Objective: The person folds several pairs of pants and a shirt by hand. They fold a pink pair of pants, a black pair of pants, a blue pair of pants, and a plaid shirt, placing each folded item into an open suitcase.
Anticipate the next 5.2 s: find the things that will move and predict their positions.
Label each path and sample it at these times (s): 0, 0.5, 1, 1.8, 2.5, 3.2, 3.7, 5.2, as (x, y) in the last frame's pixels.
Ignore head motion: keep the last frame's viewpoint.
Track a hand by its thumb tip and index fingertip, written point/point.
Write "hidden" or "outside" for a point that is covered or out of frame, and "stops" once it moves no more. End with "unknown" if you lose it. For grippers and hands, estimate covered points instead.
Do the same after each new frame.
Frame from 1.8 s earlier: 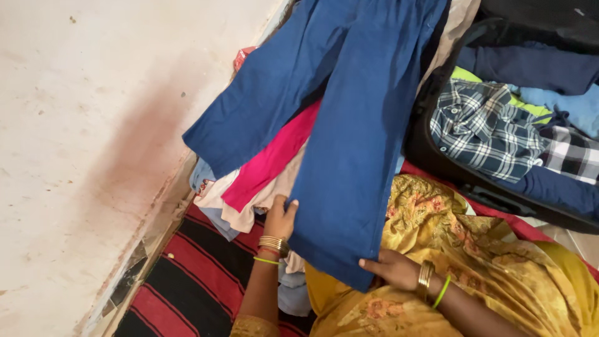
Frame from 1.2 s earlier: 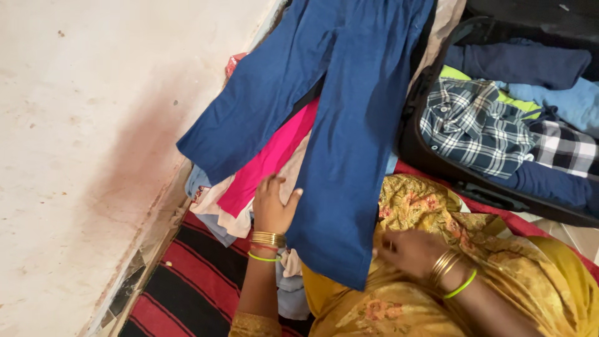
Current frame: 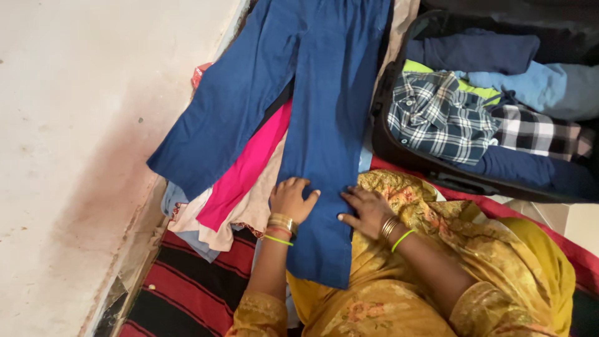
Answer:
left hand: (317, 192)/(307, 182) (390, 165)/(377, 139) (426, 158)/(416, 129) (414, 165)/(409, 155) (415, 164)/(411, 152) (407, 160)/(413, 144) stops
right hand: (343, 216)/(345, 192) (446, 155)/(466, 139) (461, 151)/(491, 136) (466, 148)/(469, 140) (463, 151)/(468, 142) (459, 152)/(476, 136) (459, 156)/(475, 139) (460, 155)/(473, 141)

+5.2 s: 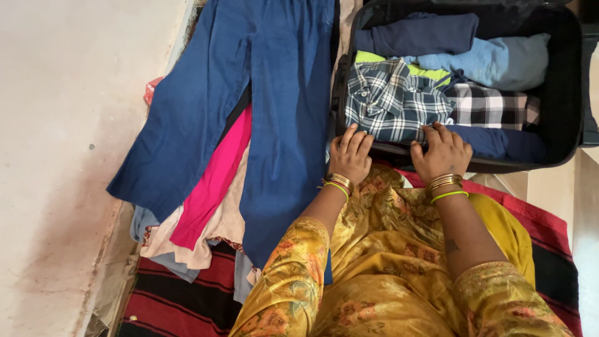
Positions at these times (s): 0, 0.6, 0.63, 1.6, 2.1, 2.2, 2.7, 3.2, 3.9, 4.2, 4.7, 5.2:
dark teal and white plaid shirt: (395, 101) (395, 101) (395, 101) (395, 101) (395, 101) (395, 101) (395, 101) (392, 99) (396, 102) (396, 103) (391, 104) (396, 114)
right hand: (416, 143)/(427, 127) (415, 144)/(432, 119) (415, 144)/(432, 119) (414, 141)/(427, 126) (414, 140)/(425, 124) (414, 140)/(424, 123) (410, 143)/(434, 109) (408, 144)/(417, 118) (402, 134)/(435, 128) (410, 135)/(422, 133) (409, 150)/(405, 135) (446, 126)/(427, 125)

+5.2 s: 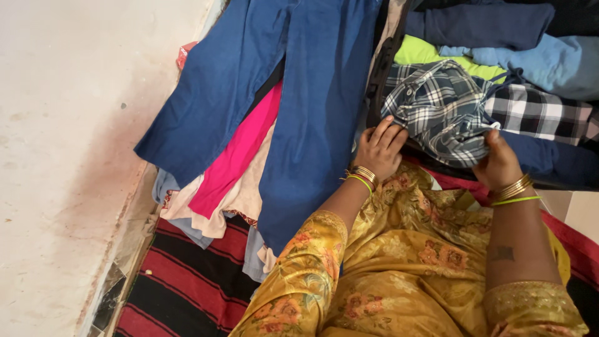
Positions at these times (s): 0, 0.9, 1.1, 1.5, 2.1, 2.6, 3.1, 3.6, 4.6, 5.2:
dark teal and white plaid shirt: (438, 110) (439, 111) (443, 113) (430, 121) (430, 149) (432, 150) (432, 142) (432, 138) (486, 136) (477, 139)
left hand: (397, 150)/(406, 131) (398, 151)/(404, 131) (398, 154)/(403, 130) (385, 132)/(388, 121) (383, 157)/(418, 151) (396, 169)/(408, 164) (390, 160)/(401, 153) (383, 147)/(397, 137) (444, 31)/(438, 21) (424, 125)/(413, 115)
right hand: (492, 129)/(469, 126) (459, 136)/(459, 124) (464, 138)/(463, 127) (451, 171)/(443, 166) (420, 214)/(412, 207) (426, 210)/(412, 196) (451, 172)/(480, 139) (454, 168)/(464, 141) (596, 176)/(584, 162) (593, 167)/(578, 160)

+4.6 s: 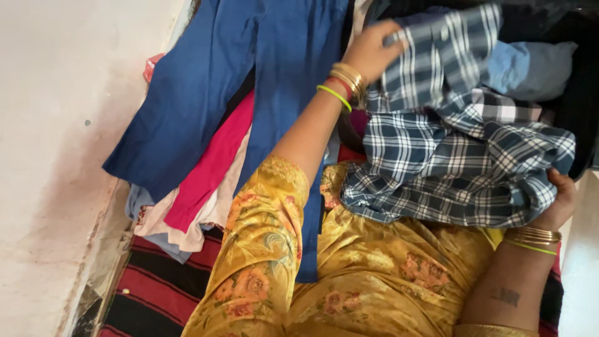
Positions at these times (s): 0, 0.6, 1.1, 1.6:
left hand: (404, 42)/(398, 32) (393, 134)/(383, 123) (393, 169)/(365, 136) (392, 167)/(388, 165)
right hand: (558, 173)/(547, 160) (554, 166)/(540, 158) (558, 179)/(573, 155) unknown

